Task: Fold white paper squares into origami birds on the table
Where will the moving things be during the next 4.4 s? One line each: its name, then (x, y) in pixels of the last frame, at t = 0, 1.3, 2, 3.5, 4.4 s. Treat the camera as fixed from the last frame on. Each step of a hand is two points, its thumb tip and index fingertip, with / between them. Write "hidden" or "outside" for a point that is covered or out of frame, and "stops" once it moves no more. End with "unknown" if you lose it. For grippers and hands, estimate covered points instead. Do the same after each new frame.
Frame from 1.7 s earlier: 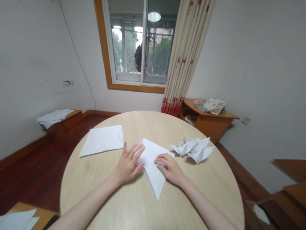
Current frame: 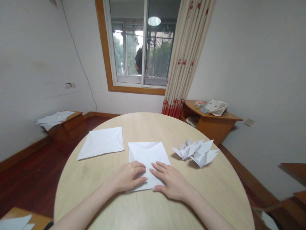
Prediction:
left hand: (146, 179)/(147, 174) (145, 192)/(140, 173) (143, 183)/(140, 177) (145, 180)/(140, 178) (147, 192)/(152, 177)
right hand: (151, 191)/(149, 169) (169, 187)/(157, 180) (164, 166)/(162, 160) (156, 166)/(161, 149) (158, 162)/(159, 148)

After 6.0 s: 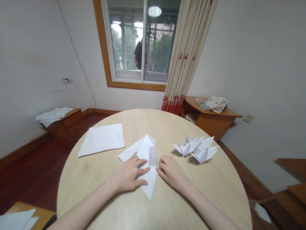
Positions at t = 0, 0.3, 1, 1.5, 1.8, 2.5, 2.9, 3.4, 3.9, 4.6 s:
white paper square: (146, 162) (146, 162) (146, 163) (145, 163) (145, 163) (146, 162) (149, 160) (148, 159) (150, 157) (151, 159)
left hand: (149, 185)/(152, 170) (147, 178)/(152, 171) (145, 177)/(152, 171) (145, 178)/(151, 171) (144, 177)/(151, 170) (144, 174)/(148, 170) (145, 174)/(147, 175) (146, 176)/(146, 174) (149, 190)/(149, 171) (142, 163)/(144, 151)
right hand: (157, 166)/(159, 171) (157, 172)/(158, 177) (155, 189)/(161, 192) (153, 199)/(162, 198) (153, 202)/(162, 199) (158, 169)/(157, 169) (161, 165)/(157, 162) (160, 164)/(161, 166) (162, 162)/(162, 166) (156, 168)/(155, 172)

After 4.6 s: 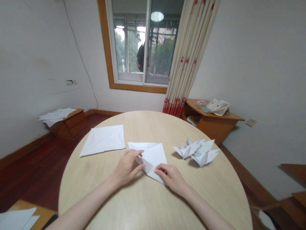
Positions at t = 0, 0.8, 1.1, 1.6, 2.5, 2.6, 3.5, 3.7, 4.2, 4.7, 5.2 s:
left hand: (143, 164)/(144, 152) (140, 162)/(148, 163) (144, 167)/(150, 163) (144, 168)/(153, 155) (146, 167)/(145, 145) (146, 167)/(145, 145) (147, 166)/(144, 145) (147, 166)/(144, 144) (146, 167)/(145, 144) (145, 166)/(145, 145) (147, 166)/(141, 142)
right hand: (156, 170)/(155, 174) (154, 177)/(154, 173) (154, 177)/(155, 176) (154, 177)/(155, 176) (157, 179)/(149, 178) (156, 182)/(149, 180) (148, 180)/(153, 182) (148, 182)/(154, 182) (152, 198)/(157, 186) (154, 200)/(157, 186) (157, 171)/(155, 169)

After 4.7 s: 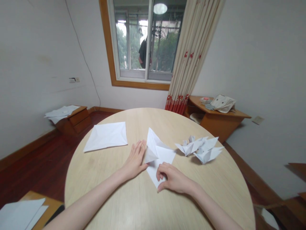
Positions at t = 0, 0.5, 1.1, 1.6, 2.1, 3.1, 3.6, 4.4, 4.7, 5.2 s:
white paper square: (157, 158) (155, 157) (153, 157) (153, 157) (153, 157) (151, 161) stops
left hand: (147, 162)/(147, 142) (148, 162)/(143, 139) (140, 172)/(143, 151) (138, 167)/(139, 158) (138, 163)/(137, 160) (137, 153)/(134, 148) (141, 155)/(146, 150) (148, 166)/(149, 154) (149, 168)/(150, 154) (149, 171)/(150, 154)
right hand: (156, 195)/(159, 181) (159, 167)/(156, 165) (158, 185)/(153, 162) (163, 200)/(155, 161) (165, 196)/(156, 168) (169, 158)/(167, 145) (166, 160)/(161, 151) (153, 168)/(151, 155) stops

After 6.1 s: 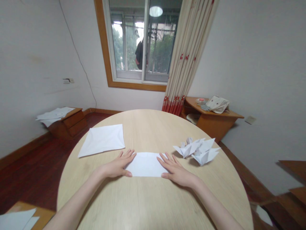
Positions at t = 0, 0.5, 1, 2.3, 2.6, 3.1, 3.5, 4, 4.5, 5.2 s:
white paper square: (147, 164) (146, 164) (147, 165) (148, 162) (148, 160) (147, 162) (146, 176) (146, 174) (144, 173) (146, 170)
left hand: (132, 176)/(137, 153) (133, 176)/(137, 152) (137, 179)/(140, 149) (137, 156)/(139, 146) (137, 158)/(139, 147) (120, 147)/(135, 143) (141, 162)/(144, 160) (141, 167)/(145, 165) (144, 177)/(148, 163) (144, 173)/(145, 165)
right hand: (161, 174)/(156, 158) (160, 176)/(157, 158) (156, 175)/(157, 154) (157, 167)/(161, 146) (160, 165)/(161, 147) (182, 162)/(168, 150) (162, 164)/(155, 160) (156, 170)/(152, 160) (158, 172)/(154, 165) (158, 175)/(155, 173)

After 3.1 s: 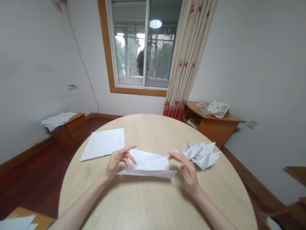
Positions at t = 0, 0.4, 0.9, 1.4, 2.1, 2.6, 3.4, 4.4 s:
white paper square: (148, 165) (147, 181) (147, 179) (145, 178) (148, 174) (147, 171) (149, 168) (149, 165)
left hand: (122, 151)/(137, 147) (142, 166)/(145, 164) (142, 171)/(146, 170) (145, 181)/(149, 167) (145, 178)/(146, 169) (141, 198)/(146, 167) (138, 197)/(148, 175) (136, 173)/(141, 172)
right hand: (182, 165)/(168, 154) (163, 168)/(156, 164) (157, 175)/(153, 164) (159, 177)/(155, 169) (159, 180)/(157, 177) (158, 204)/(153, 172) (161, 196)/(157, 181) (165, 177)/(160, 181)

